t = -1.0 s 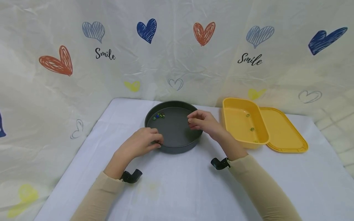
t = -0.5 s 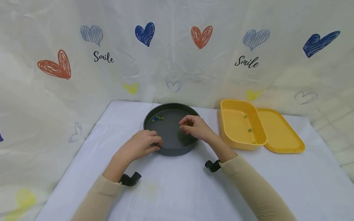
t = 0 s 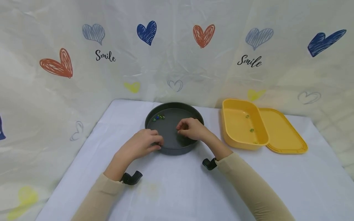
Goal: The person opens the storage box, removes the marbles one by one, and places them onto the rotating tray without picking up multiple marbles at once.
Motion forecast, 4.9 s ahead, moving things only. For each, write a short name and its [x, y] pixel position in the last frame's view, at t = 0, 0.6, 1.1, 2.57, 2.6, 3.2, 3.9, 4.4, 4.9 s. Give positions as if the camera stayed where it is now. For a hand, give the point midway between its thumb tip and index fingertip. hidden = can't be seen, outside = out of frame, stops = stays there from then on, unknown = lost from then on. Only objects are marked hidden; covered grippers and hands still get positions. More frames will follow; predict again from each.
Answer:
green glass marble: [179, 131] [180, 135] [173, 115] stops
green glass marble: [252, 130] [252, 130] [252, 130] hidden hidden hidden [247, 130] [246, 130] [236, 126]
right hand: [183, 131] [182, 136] [183, 133] [252, 129] [252, 129] [251, 132] [252, 131] [250, 132] [240, 128]

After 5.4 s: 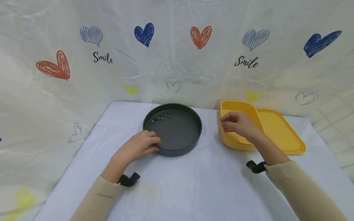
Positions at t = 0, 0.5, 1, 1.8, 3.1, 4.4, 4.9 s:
green glass marble: [222, 123] [206, 124] [192, 124] [177, 130] [165, 112] stops
right hand: [226, 123] [211, 122] [196, 124] [182, 130] [181, 138] [209, 113] [229, 107]

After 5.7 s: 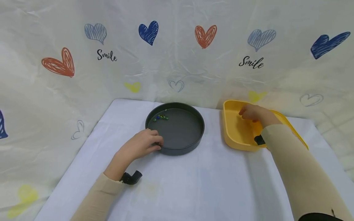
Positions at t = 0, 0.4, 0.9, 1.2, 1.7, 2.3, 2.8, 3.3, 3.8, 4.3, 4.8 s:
clear greenish glass marble: hidden [241, 117] [241, 122] [239, 120] [234, 118] [229, 119] [217, 121] [207, 123] [202, 123] [192, 125] [182, 130]
right hand: [246, 116] [246, 117] [248, 124] [243, 121] [238, 118] [232, 119] [220, 119] [211, 120] [205, 119] [195, 123] [185, 130]

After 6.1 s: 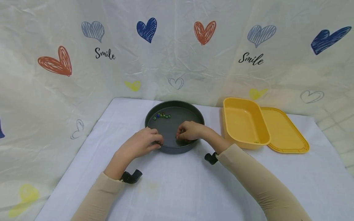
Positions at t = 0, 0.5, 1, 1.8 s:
clear greenish glass marble: [178, 138] hidden hidden [155, 118]
right hand: [182, 139] [182, 136] [192, 131] [213, 136]

